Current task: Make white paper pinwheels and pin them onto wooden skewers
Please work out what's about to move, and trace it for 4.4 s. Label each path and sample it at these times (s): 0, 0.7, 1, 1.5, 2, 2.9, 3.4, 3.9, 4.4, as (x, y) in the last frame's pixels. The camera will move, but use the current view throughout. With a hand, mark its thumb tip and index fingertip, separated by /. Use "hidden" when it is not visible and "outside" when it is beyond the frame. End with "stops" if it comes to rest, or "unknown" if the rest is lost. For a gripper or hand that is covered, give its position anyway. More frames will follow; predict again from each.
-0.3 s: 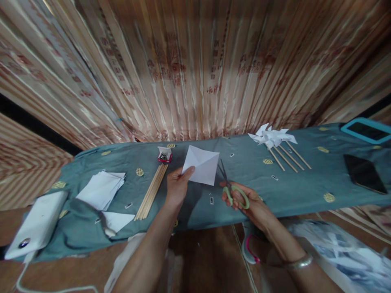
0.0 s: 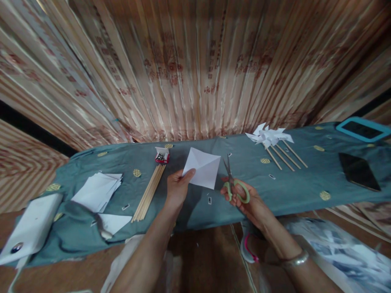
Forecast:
creased white paper square: (202, 168) (218, 182) (219, 186) (211, 177) (195, 165) (191, 162) (192, 162) (195, 163) (198, 164)
green-handled scissors: (232, 182) (239, 178) (240, 178) (239, 179) (225, 196) (223, 202) stops
left hand: (197, 171)/(197, 170) (211, 184)/(210, 186) (213, 185)/(211, 188) (206, 179)/(204, 179) (191, 168)/(190, 169) (189, 165)/(186, 166) (188, 166)/(187, 167) (190, 167)/(189, 169) (193, 169)/(192, 171)
right hand: (234, 185)/(224, 182) (228, 181)/(229, 177) (230, 181)/(231, 176) (232, 181)/(230, 177) (227, 201)/(216, 197) (226, 212)/(214, 206) (227, 214)/(213, 205) (222, 211)/(212, 205) (221, 210)/(213, 205)

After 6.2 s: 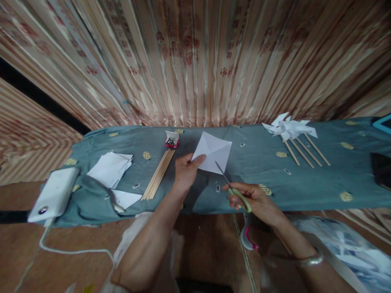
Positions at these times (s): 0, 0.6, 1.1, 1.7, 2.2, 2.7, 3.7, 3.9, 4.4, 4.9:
creased white paper square: (212, 152) (214, 153) (215, 155) (216, 155) (216, 155) (209, 151) (231, 181) (231, 184) (231, 164) (220, 162)
green-handled scissors: (232, 189) (232, 188) (232, 188) (232, 187) (232, 187) (231, 191) (255, 169) (251, 173) (252, 165) (242, 163)
left hand: (207, 157)/(205, 160) (208, 158)/(207, 162) (209, 160)/(207, 163) (210, 160)/(208, 163) (210, 160)/(209, 162) (205, 155)/(203, 158) (226, 179)/(219, 182) (228, 181)/(222, 183) (240, 182)/(235, 174) (225, 170)/(219, 166)
right hand: (228, 197)/(222, 191) (228, 196)/(222, 190) (229, 196)/(223, 190) (228, 196)/(223, 190) (227, 197)/(222, 190) (227, 202)/(223, 194) (243, 180)/(244, 167) (240, 185)/(241, 171) (238, 169)/(242, 162) (227, 168)/(232, 161)

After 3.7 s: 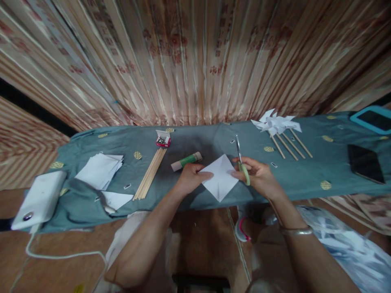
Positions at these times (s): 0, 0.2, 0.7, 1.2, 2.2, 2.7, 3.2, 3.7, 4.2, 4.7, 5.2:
creased white paper square: (220, 177) (220, 180) (219, 160) (209, 159) (192, 148) (194, 149) (194, 149) (194, 149) (194, 150) (198, 152) (199, 152)
green-handled scissors: (241, 164) (238, 167) (239, 160) (229, 159) (215, 183) stops
left hand: (215, 175)/(209, 178) (217, 177)/(211, 179) (227, 176)/(224, 170) (213, 166)/(208, 163) (197, 154)/(194, 152) (198, 155)/(195, 153) (198, 155)/(196, 154) (198, 155)/(195, 153) (198, 156)/(195, 155) (201, 160)/(198, 159) (201, 160)/(198, 160)
right hand: (231, 175)/(232, 162) (228, 180)/(229, 167) (225, 165)/(230, 158) (215, 164)/(221, 157) (209, 194)/(207, 190) (209, 195)/(208, 190) stops

